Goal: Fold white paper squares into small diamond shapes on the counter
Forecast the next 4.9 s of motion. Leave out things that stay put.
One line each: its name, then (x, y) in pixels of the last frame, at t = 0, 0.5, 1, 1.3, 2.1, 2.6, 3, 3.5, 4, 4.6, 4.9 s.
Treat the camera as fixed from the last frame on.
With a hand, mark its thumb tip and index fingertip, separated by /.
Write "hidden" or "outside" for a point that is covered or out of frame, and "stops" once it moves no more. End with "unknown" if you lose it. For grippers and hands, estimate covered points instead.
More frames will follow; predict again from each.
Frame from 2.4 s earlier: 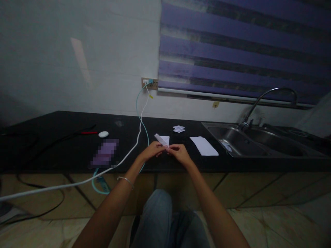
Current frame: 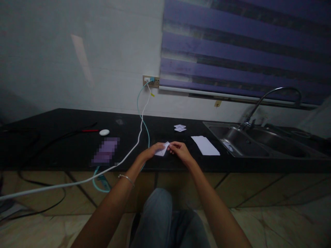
left hand: (165, 147)/(167, 149) (167, 150)/(169, 151) (169, 147)/(167, 154) (168, 145)/(167, 152) (168, 145)/(169, 154) (165, 147)/(167, 152) (166, 150)/(169, 154) (167, 155)/(172, 155) (168, 149)/(169, 147) (168, 140)/(170, 145) (170, 147)/(171, 145)
right hand: (169, 145)/(168, 148) (169, 147)/(168, 148) (171, 145)/(170, 146) (170, 147)/(170, 146) (169, 147)/(168, 150) (170, 145)/(169, 148) (170, 146)/(169, 148) (169, 146)/(168, 148) (167, 149)/(170, 143) stops

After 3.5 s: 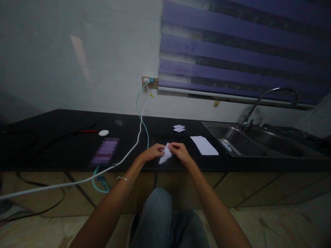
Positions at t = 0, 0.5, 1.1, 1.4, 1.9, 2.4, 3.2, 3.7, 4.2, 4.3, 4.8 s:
white folded origami paper: (166, 154) (165, 148) (167, 146) (167, 145) (167, 150) (167, 152) (167, 153) (168, 147) (167, 144) stops
left hand: (166, 155)/(171, 155) (167, 149)/(169, 147) (167, 140)/(169, 145) (169, 147)/(170, 145) (169, 148)/(170, 152) (169, 144)/(166, 152) (169, 146)/(166, 153) (171, 148)/(171, 149) (169, 147)/(164, 155) (168, 145)/(163, 155) (166, 143)/(165, 138)
right hand: (168, 146)/(167, 148) (166, 149)/(169, 143) (172, 145)/(170, 144) (172, 146)/(170, 141) (169, 147)/(169, 146) (169, 148)/(169, 147) (168, 149)/(168, 148) (172, 146)/(171, 143) (171, 146)/(171, 138) (170, 148)/(170, 138) (170, 147)/(169, 142)

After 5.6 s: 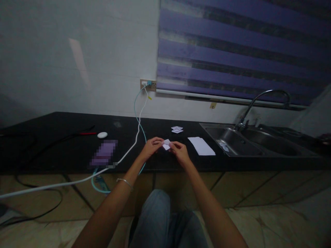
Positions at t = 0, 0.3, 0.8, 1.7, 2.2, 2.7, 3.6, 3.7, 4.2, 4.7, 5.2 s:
left hand: (164, 143)/(163, 142) (164, 143)/(163, 144) (167, 145)/(167, 148) (166, 146)/(165, 151) (164, 143)/(165, 148) (164, 145)/(163, 142) (163, 145)/(165, 144) stops

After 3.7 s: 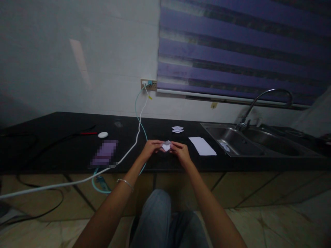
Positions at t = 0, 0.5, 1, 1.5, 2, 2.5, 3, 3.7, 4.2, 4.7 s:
left hand: (164, 145)/(166, 143) (165, 146)/(166, 145) (165, 146)/(167, 144) (164, 146)/(167, 144) (167, 144)/(170, 150) (168, 146)/(165, 156) (167, 145)/(163, 156) stops
right hand: (171, 145)/(170, 142) (169, 148)/(168, 145) (170, 146)/(168, 144) (171, 147)/(168, 144) (171, 147)/(168, 145) (169, 146)/(168, 145) (167, 149)/(168, 147) (168, 148)/(167, 151) (167, 149)/(167, 152) (167, 149)/(166, 157)

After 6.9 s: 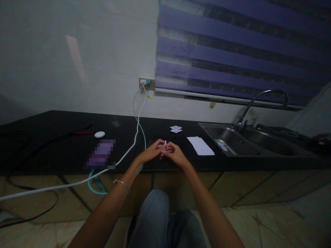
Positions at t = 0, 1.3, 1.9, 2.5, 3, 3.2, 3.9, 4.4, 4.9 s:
left hand: (165, 147)/(166, 145) (164, 147)/(164, 147) (167, 145)/(167, 155) (165, 152)/(163, 158) (167, 154)/(165, 159) (167, 154)/(164, 158) (165, 144)/(164, 147) stops
right hand: (163, 152)/(168, 151) (165, 148)/(166, 148) (169, 147)/(166, 145) (164, 149)/(164, 149) stops

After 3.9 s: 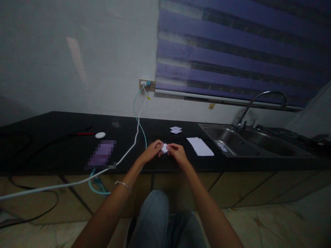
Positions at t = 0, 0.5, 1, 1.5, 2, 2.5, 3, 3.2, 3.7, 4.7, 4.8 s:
left hand: (165, 145)/(164, 148) (165, 147)/(163, 149) (166, 147)/(164, 150) (164, 144)/(162, 147) (161, 141)/(159, 144) (167, 147)/(166, 148) (168, 148)/(166, 148) (168, 148)/(167, 148) (165, 144)/(162, 153) (166, 146)/(165, 155) (164, 142)/(164, 155)
right hand: (167, 147)/(166, 147) (166, 149)/(167, 147) (166, 148)/(165, 147) (167, 146)/(166, 146) (171, 144)/(172, 144) (169, 145)/(169, 145) stops

